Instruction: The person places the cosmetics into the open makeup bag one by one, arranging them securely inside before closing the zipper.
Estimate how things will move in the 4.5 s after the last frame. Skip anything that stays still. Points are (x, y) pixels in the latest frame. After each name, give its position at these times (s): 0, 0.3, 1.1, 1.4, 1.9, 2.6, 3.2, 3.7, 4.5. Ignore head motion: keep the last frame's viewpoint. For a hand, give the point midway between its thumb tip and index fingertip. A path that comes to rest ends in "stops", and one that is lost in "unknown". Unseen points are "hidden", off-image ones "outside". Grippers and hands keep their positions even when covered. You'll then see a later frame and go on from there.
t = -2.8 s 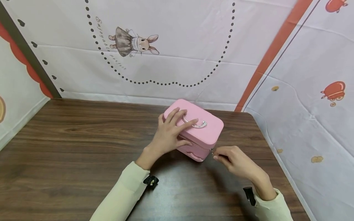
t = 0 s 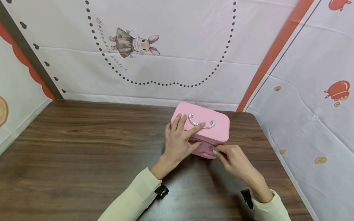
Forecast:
left hand: (201, 135) (202, 135) (200, 134) (191, 130) (191, 130) (193, 130) (193, 131) (195, 132) (199, 133)

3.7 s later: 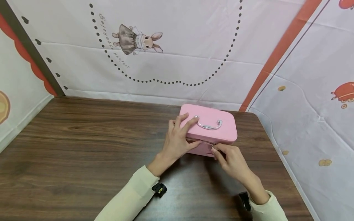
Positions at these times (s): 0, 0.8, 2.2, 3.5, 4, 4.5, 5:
left hand: (198, 131) (202, 133) (204, 134) (191, 139) (196, 144) (201, 145) (202, 144)
right hand: (212, 154) (212, 153) (210, 155) (211, 156) (216, 151) (219, 150) (219, 150)

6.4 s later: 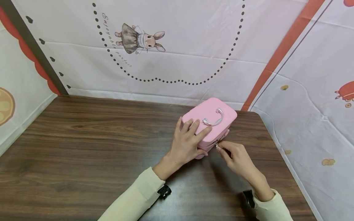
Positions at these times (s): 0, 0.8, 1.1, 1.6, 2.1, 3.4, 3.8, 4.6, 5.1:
left hand: (207, 142) (209, 142) (209, 142) (208, 141) (199, 136) (207, 136) (210, 136) (192, 134) (198, 140)
right hand: (217, 151) (214, 156) (212, 157) (211, 157) (213, 156) (214, 157) (214, 157) (217, 156) (221, 152)

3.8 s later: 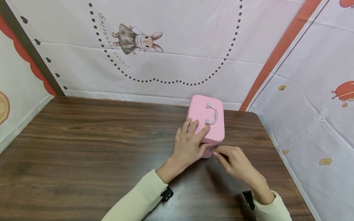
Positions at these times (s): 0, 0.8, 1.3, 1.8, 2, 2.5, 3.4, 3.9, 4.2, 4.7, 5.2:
left hand: (208, 137) (191, 134) (196, 141) (197, 141) (197, 141) (198, 141) (202, 142) (203, 141) (204, 141) stops
right hand: (213, 157) (216, 157) (219, 153) (222, 153) (222, 153) (222, 153) (214, 157) stops

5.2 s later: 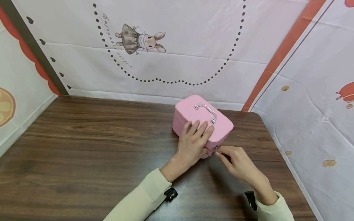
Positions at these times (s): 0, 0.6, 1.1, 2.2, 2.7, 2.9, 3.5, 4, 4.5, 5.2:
left hand: (209, 141) (210, 141) (202, 133) (203, 132) (204, 133) (204, 133) (204, 133) (205, 133) (203, 132) (199, 129)

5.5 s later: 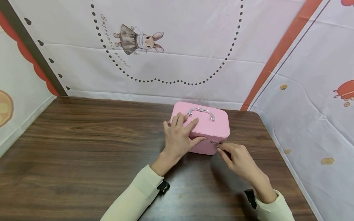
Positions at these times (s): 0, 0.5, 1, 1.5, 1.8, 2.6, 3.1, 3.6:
pink makeup case with silver handle: (199, 127) (199, 127) (200, 127) (199, 125) (197, 122) (186, 127) (179, 125) (181, 114)
left hand: (200, 130) (200, 130) (200, 130) (196, 127) (186, 118) (182, 130) (168, 131) (164, 114)
right hand: (219, 154) (217, 154) (215, 155) (226, 130) (219, 120) (193, 147) (200, 128) (197, 125)

